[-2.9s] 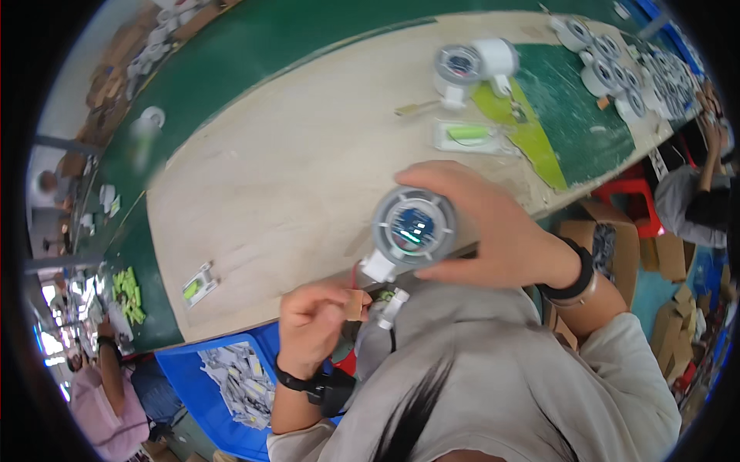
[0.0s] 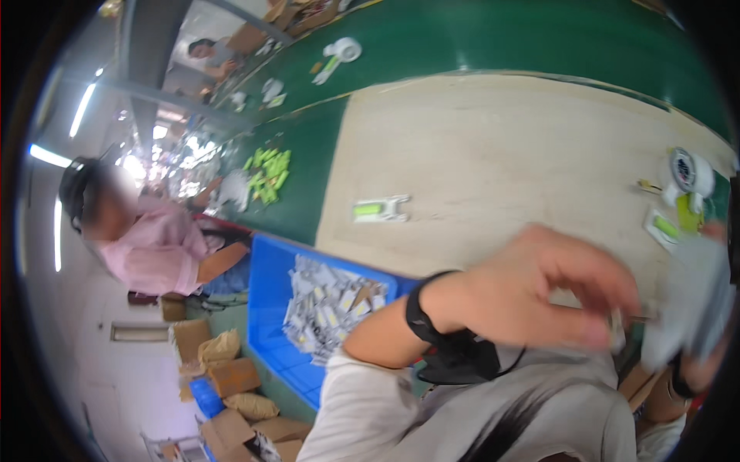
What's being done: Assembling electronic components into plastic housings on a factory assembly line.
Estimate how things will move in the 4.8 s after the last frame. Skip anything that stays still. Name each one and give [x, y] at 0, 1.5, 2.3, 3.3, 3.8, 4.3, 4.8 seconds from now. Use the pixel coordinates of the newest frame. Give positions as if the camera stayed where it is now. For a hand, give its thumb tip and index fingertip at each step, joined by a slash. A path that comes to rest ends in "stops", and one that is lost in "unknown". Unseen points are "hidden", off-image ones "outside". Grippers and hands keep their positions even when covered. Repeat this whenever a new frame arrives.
grey-white fan head with wired battery holder: [691, 300] [360, 37] stops
white handle shell with green battery: [379, 209] [379, 209] [379, 209] [392, 208] [528, 216] stops
left hand: [599, 344]/[623, 311] [286, 214]/[248, 209] [308, 206]/[291, 197] [407, 224]/[393, 190] [527, 240]/[523, 201] [529, 232]/[523, 204] [530, 234]/[523, 207]

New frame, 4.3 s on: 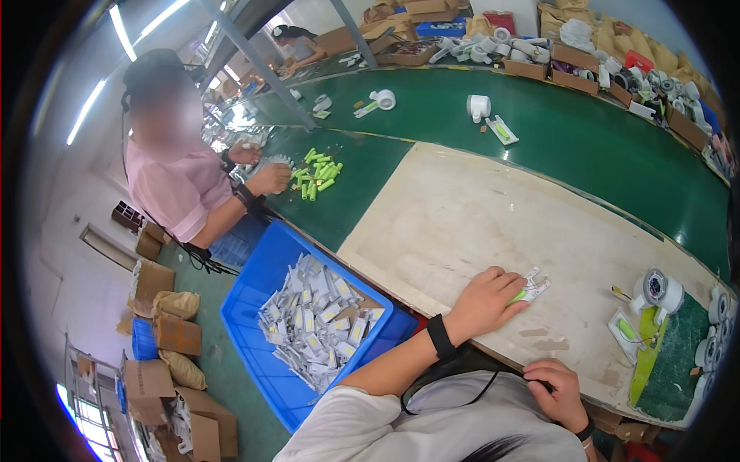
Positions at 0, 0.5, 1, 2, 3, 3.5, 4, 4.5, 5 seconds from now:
white handle shell with green battery: [526, 290] [524, 291] [521, 298] [521, 298] [570, 318] [581, 334] [580, 347] [610, 369] [630, 412]
left hand: [521, 305]/[525, 281] [522, 307]/[524, 284] [265, 158]/[240, 153] [505, 296]/[512, 257] [556, 339]/[566, 307] [559, 356]/[576, 327] [554, 365]/[571, 346] [580, 374]/[604, 358] [613, 391]/[640, 363]
right hand: [529, 385]/[528, 378] [530, 384]/[529, 377] [531, 385]/[531, 377] [530, 385]/[528, 379] [579, 361]/[591, 337] [578, 361]/[592, 339] [606, 357]/[611, 340] [628, 378]/[630, 366] [635, 394]/[642, 391]

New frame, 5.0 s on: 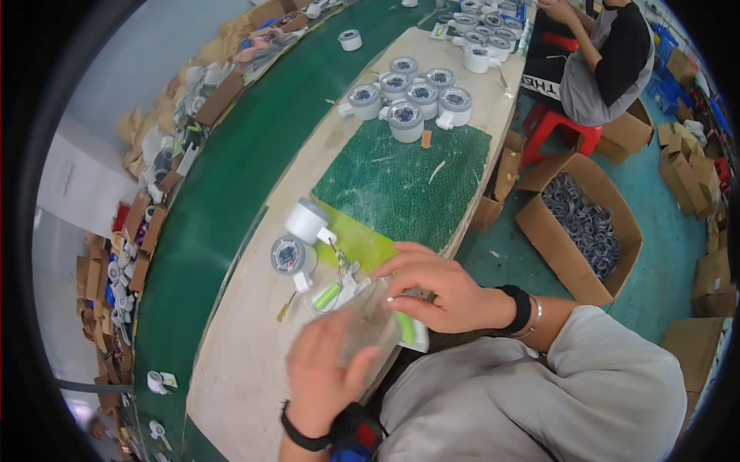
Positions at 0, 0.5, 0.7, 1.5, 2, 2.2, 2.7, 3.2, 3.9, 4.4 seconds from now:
white handle shell with green battery: [408, 326] [451, 285] [451, 286] [374, 342] [333, 400] [329, 408] [343, 403] [339, 418] [340, 388] [281, 392]
grey-white fan head: [364, 100] [364, 100] [363, 98] [280, 382] [311, 390] [315, 405] [319, 408] [322, 417] [323, 413] [317, 404]
left hand: [375, 348]/[347, 312] [352, 107]/[338, 75] [370, 117]/[354, 90] [217, 382]/[203, 373] [275, 384]/[269, 367] [286, 400]/[276, 378] [292, 405]/[283, 390] [302, 405]/[290, 401] [301, 404]/[287, 381] [263, 440]/[251, 415]
right hand: [393, 306]/[389, 297] [419, 267]/[413, 261] [421, 269]/[411, 263] [358, 322]/[351, 320] [291, 390]/[290, 384] [286, 399]/[287, 394] [304, 397]/[299, 396] [310, 406]/[307, 404] [299, 374]/[289, 371] [333, 428]/[304, 382]

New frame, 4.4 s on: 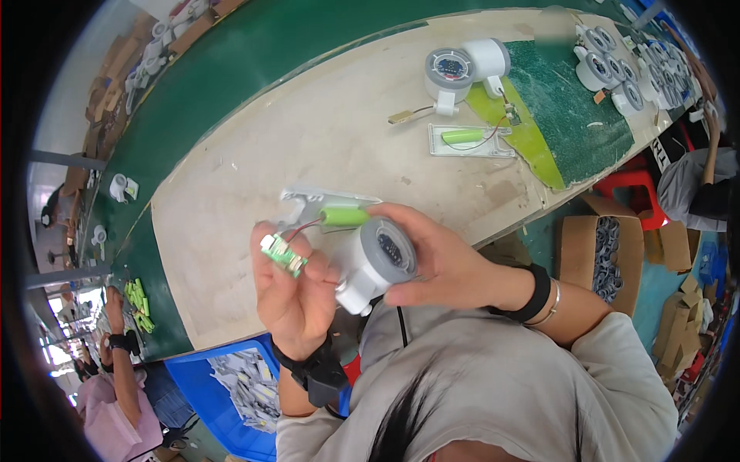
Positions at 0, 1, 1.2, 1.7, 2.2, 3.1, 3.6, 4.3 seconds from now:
white handle shell with green battery: [335, 211] hidden hidden hidden [295, 114] [201, 41] [192, 100] [192, 100]
grey-white fan head: [382, 252] hidden hidden hidden [358, 189] [227, 49] [173, 96] [173, 96]
cluster of six grey-white fan heads: [608, 68] [608, 68] [608, 68] [608, 68] [608, 68] [608, 68] [608, 68] [576, 73]
left hand: [267, 273]/[266, 225] [274, 239]/[314, 197] [275, 239]/[316, 180] [203, 308]/[210, 210] [196, 183]/[197, 127] [193, 40]/[192, 36] [185, 80]/[181, 84] [422, 118]/[426, 89]
right hand: [383, 295]/[372, 214] outside outside outside [405, 247]/[417, 75] [651, 206]/[698, 108] [650, 66]/[641, 57] [569, 44]/[553, 34]

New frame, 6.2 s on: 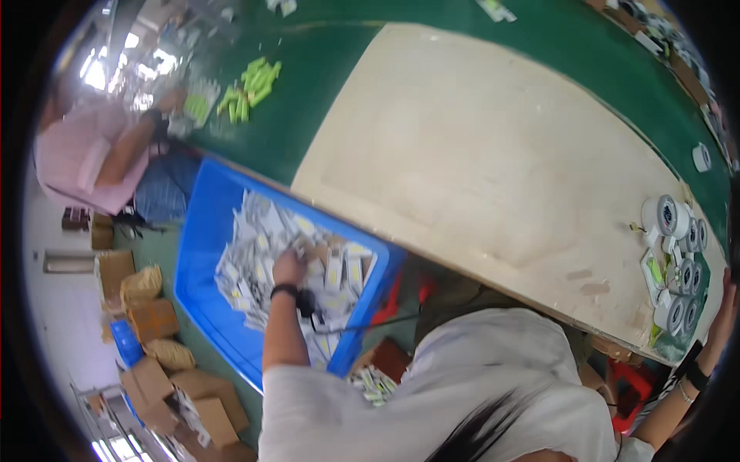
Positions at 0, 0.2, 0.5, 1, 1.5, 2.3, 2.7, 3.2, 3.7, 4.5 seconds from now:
white plastic handle shell: hidden [242, 214] [525, 245] [572, 240] [567, 231] [561, 226] [572, 236] [580, 231] [591, 254] [591, 254]
yellow adhesive backing strip: hidden hidden hidden [551, 241] [589, 308] [611, 358] hidden hidden hidden hidden
handful of green wired batteries: [249, 89] [249, 89] [249, 89] [249, 89] [249, 89] [249, 89] [249, 89] [249, 89] [249, 89] [275, 78]
left hand: [308, 251]/[300, 247] [260, 222]/[246, 224] [513, 253]/[498, 188] [521, 275]/[533, 247] [518, 285]/[536, 272] [517, 247]/[525, 240] [535, 262]/[540, 254] [533, 260]/[546, 255] [529, 276]/[552, 254] [289, 98]/[281, 94]

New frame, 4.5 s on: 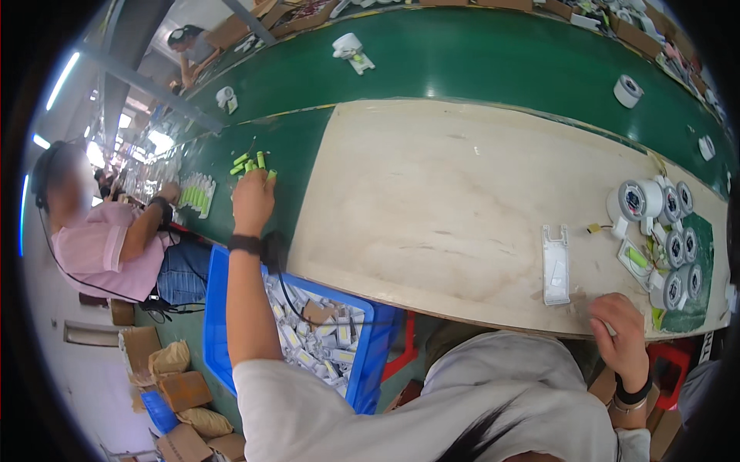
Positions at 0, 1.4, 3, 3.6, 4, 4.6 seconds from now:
white plastic handle shell: [556, 268] [556, 268] [550, 267] [552, 270] [570, 291] [596, 323]
handful of green wired batteries: [256, 171] [341, 199] [341, 199] [341, 199] [341, 199] hidden
green battery with wire lead: hidden [301, 168] [560, 278] [555, 279] hidden hidden
left hand: [272, 186]/[264, 183] [280, 157]/[277, 144] [536, 307]/[542, 288] [536, 305]/[541, 294] [547, 311]/[557, 303] [599, 72]/[596, 48]
right hand: [593, 320]/[594, 310] [583, 338]/[586, 331] [561, 257]/[562, 254] [557, 255]/[557, 246] [553, 259]/[555, 253] [595, 323]/[595, 306]

